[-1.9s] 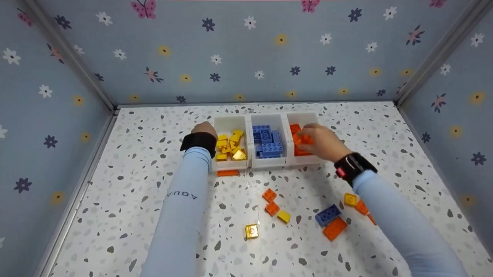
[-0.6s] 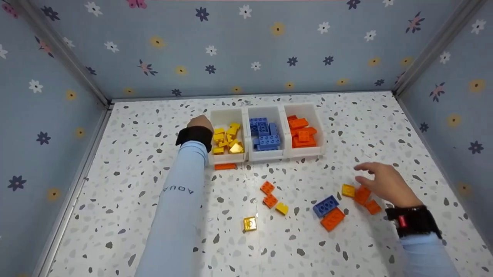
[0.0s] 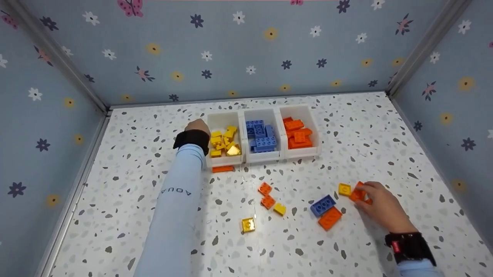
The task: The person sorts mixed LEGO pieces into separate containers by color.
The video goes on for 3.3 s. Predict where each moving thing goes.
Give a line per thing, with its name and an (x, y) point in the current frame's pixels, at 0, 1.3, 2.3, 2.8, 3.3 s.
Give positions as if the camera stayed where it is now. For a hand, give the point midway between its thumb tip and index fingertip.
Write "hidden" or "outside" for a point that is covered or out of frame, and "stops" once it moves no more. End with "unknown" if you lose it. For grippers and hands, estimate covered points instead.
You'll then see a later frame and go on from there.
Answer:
orange brick: (358, 192) (291, 124) hidden hidden hidden
yellow square brick: (344, 189) (344, 189) (344, 189) (342, 189) (309, 157)
right hand: (349, 194) (283, 125) (339, 166) (332, 186) (300, 155)

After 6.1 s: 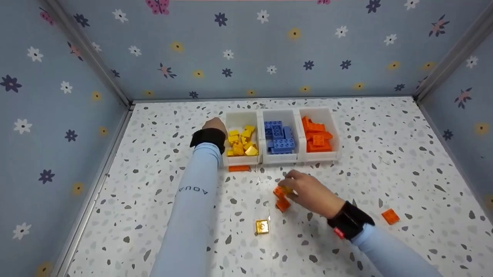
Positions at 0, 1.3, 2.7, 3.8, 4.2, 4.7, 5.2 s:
left hand: (219, 131) (218, 132) (227, 165) (228, 164) (230, 169) (224, 160) (236, 173)
right hand: (275, 190) (280, 113) (333, 124) (331, 125) stops

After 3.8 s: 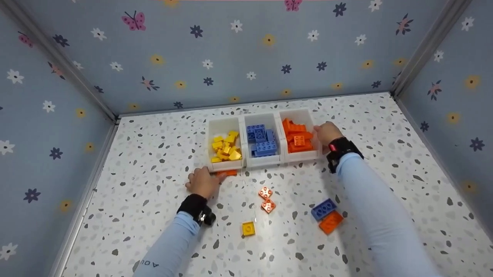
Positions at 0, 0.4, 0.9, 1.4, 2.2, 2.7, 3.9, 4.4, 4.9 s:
long flat orange brick: (227, 174) (230, 178) (229, 176) (231, 175) (237, 183) (293, 127) hidden hidden hidden
left hand: (213, 170) (215, 175) (209, 166) (221, 178) (232, 181) (283, 138) (262, 190) stops

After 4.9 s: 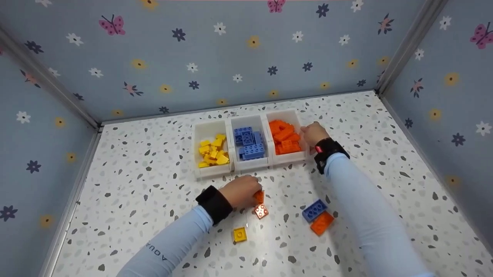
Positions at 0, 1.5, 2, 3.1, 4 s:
small orange square brick: (261, 211) (261, 211) (261, 213) (289, 130) hidden
left hand: (252, 194) (272, 183) (258, 214) (282, 136) (266, 172)

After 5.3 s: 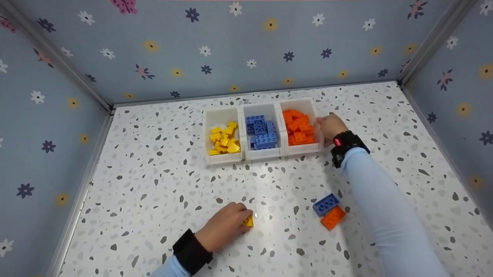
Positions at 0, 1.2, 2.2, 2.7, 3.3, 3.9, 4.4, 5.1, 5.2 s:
shiny yellow square brick: (248, 221) (219, 129) hidden hidden hidden hidden hidden hidden hidden
blue rectangular brick: (326, 205) (326, 205) (326, 205) (317, 202) (277, 121) (268, 123) stops
left hand: (245, 215) (217, 126) (201, 128) (199, 126) (198, 121) (196, 122) (198, 125) stops
right hand: (313, 118) (313, 117) (315, 177) (306, 193) (270, 117) (261, 119) (291, 142) (318, 214) (318, 214)

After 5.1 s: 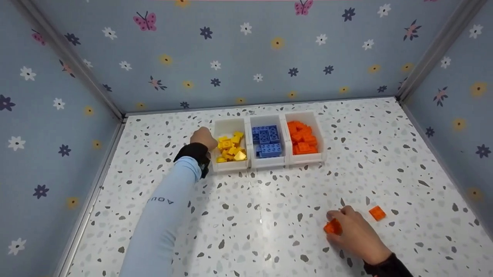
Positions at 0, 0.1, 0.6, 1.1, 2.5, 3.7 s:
large orange rectangular brick: (333, 227) (333, 227) (302, 136) (296, 133) hidden hidden
flat orange square brick: (377, 213) (377, 213) hidden hidden (375, 212) (298, 132)
right hand: (322, 222) (322, 222) (299, 145) (289, 132) (365, 210) (288, 133)

